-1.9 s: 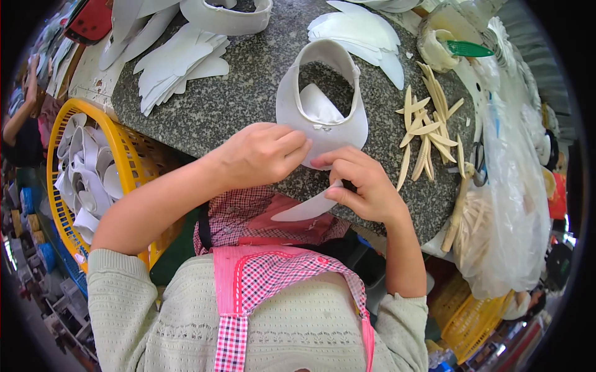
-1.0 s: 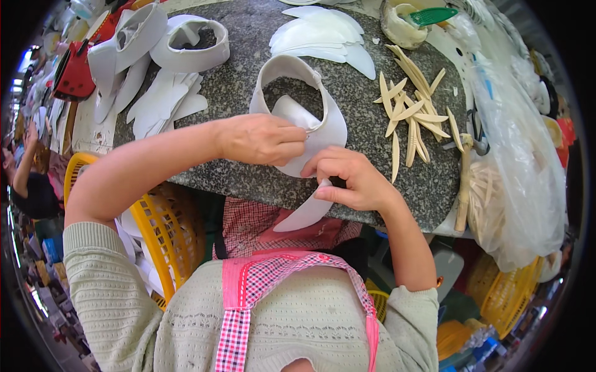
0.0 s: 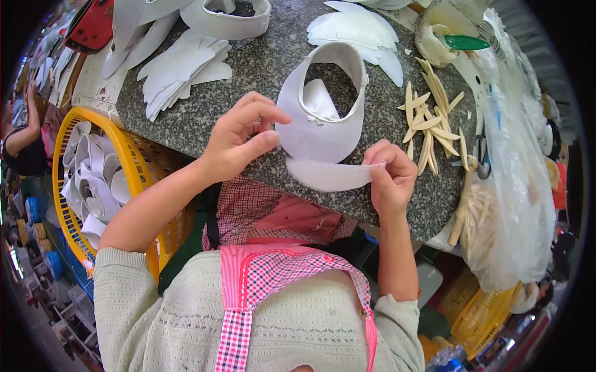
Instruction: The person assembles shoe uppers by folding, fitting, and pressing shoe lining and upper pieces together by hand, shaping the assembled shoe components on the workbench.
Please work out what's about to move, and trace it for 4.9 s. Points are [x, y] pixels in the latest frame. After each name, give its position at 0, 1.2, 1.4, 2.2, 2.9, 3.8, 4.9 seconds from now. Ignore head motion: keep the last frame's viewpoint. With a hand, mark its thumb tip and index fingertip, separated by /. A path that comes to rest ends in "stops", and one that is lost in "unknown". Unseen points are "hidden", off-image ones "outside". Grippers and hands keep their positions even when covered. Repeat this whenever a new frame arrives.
white shoe upper with rhinestone bow: [322, 104] [321, 105] [318, 106] [305, 99] [305, 99] [338, 155] [340, 95]
white crescent toe stiffener: [332, 176] [315, 145] [312, 145] [277, 126] [277, 126] hidden hidden
left hand: [277, 142]/[288, 124] [292, 130]/[274, 127] [284, 119]/[259, 105] [320, 157]/[307, 170] [304, 143]/[308, 159] [293, 115]/[327, 83] [284, 67]/[323, 34]
right hand: [370, 168]/[371, 172] [339, 145]/[355, 151] [336, 141]/[357, 143] [314, 168]/[322, 149] [325, 161]/[322, 172] [406, 170]/[367, 133] [361, 145]/[384, 140]

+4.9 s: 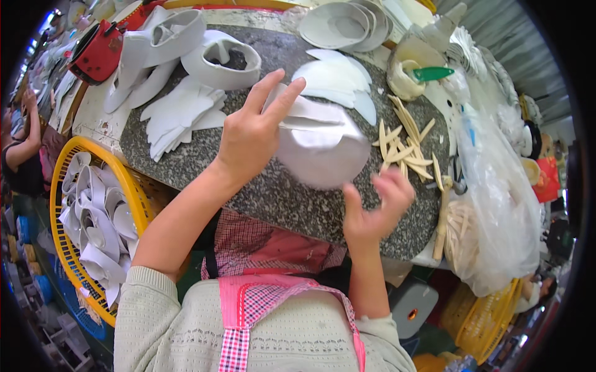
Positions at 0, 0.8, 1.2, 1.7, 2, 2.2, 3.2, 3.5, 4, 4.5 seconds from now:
white shoe upper with rhinestone bow: [321, 139] [358, 146] [347, 139] [354, 112] [335, 127] [338, 130] [310, 154] [323, 147] [273, 116] [289, 103]
white winged heel stiffener: hidden hidden hidden hidden hidden hidden hidden [185, 108] [172, 85] [44, 72]
left hand: [275, 118]/[306, 89] [320, 156]/[325, 127] [286, 85]/[300, 92] [308, 92]/[309, 92] [310, 98]/[310, 101] [293, 82]/[312, 96] [243, 122]/[242, 99] [193, 124]/[191, 108] [156, 81]/[161, 89] [36, 70]/[40, 69]
right hand: [341, 181]/[360, 175] [348, 157]/[344, 142] [337, 162]/[348, 147] [363, 143]/[371, 120] [337, 150]/[344, 124] [355, 151]/[365, 122] [301, 183]/[310, 158] [300, 183]/[328, 145] [192, 164]/[180, 126] [287, 157]/[286, 122]

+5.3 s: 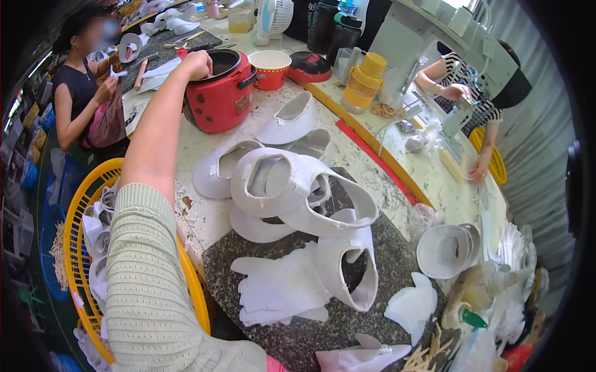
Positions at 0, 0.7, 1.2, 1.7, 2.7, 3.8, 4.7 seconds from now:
white shoe upper with rhinestone bow: [361, 356] [358, 361] [356, 356] [356, 356] [341, 352] [332, 344] [355, 337]
white winged heel stiffener: [186, 69] [208, 67] [290, 204] outside outside hidden [362, 353]
left hand: [206, 76]/[209, 72] [193, 59]/[194, 57] [322, 78]/[326, 59] [353, 355]/[357, 330] [337, 361]/[359, 354] [305, 347]/[328, 333] [323, 359]/[334, 353]
right hand: [332, 371]/[374, 352] outside/[363, 360] outside/[445, 366] outside outside [343, 363]/[346, 361] [359, 354]/[375, 349]

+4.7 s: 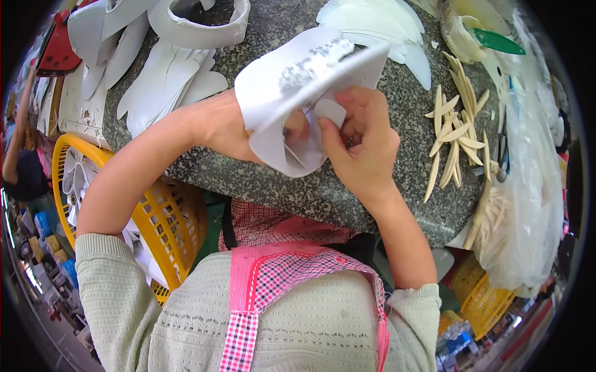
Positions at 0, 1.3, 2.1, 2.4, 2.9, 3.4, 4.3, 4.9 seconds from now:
white shoe upper with rhinestone bow: [303, 98] [396, 86] [291, 98] [315, 84] [321, 98] [280, 114] [390, 129] [347, 109]
white winged heel stiffener: [326, 116] hidden [297, 124] [326, 116] [315, 120] [294, 136] [322, 131] [342, 128]
left hand: [277, 158]/[285, 139] [329, 159]/[349, 143] [287, 161]/[299, 141] [302, 160]/[306, 140] [302, 169]/[304, 151] [278, 182]/[287, 161] [388, 187]/[374, 94] [299, 143]/[304, 134]
right hand: [326, 121]/[342, 96] [343, 138]/[335, 121] [319, 125]/[324, 112] [340, 83]/[344, 80] [330, 137]/[326, 119] [314, 164]/[325, 141] [412, 191]/[407, 133] [468, 156]/[472, 148]

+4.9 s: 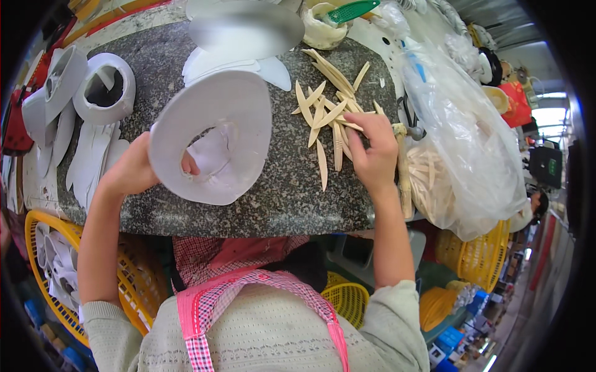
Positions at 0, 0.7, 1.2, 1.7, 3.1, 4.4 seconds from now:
white shoe upper with rhinestone bow: [212, 138] [212, 161] [202, 179] [206, 176] [235, 151] [257, 134]
white winged heel stiffener: [212, 153] [219, 183] hidden hidden hidden hidden
beige tapered foam strip: [350, 125] [253, 200] [210, 185] [216, 182] hidden hidden
left hand: [182, 176]/[184, 169] [177, 186]/[183, 172] [176, 210]/[185, 186] [181, 215]/[193, 189] [193, 202]/[206, 183] [223, 138]/[192, 75]
right hand: [347, 129]/[345, 119] [275, 186]/[275, 176] [228, 176]/[220, 172] [230, 174]/[223, 170] [231, 162]/[234, 149] [286, 140]/[272, 108]

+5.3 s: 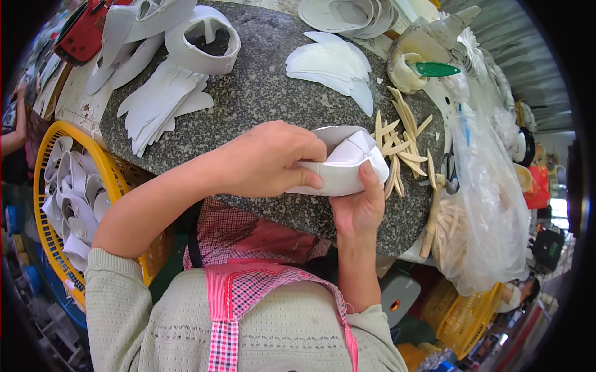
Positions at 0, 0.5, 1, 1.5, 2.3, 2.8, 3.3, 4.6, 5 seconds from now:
white shoe upper with rhinestone bow: [340, 163] [347, 138] [342, 156] [319, 138] [329, 143] [327, 136] [315, 150] [318, 153] [345, 136]
left hand: [319, 185]/[317, 166] [300, 174]/[302, 158] [295, 188]/[301, 177] [297, 169]/[301, 157] [300, 176]/[299, 164] [295, 175]/[304, 161] [306, 177]/[303, 160] [336, 133]/[330, 139] [329, 135]/[332, 111]
right hand: [366, 164]/[357, 139] [326, 157]/[356, 137] [336, 172]/[359, 140] [351, 158]/[348, 134] [328, 182]/[363, 140] [340, 164]/[348, 140] [330, 158]/[336, 135] [345, 165]/[342, 129] [352, 171]/[354, 135]

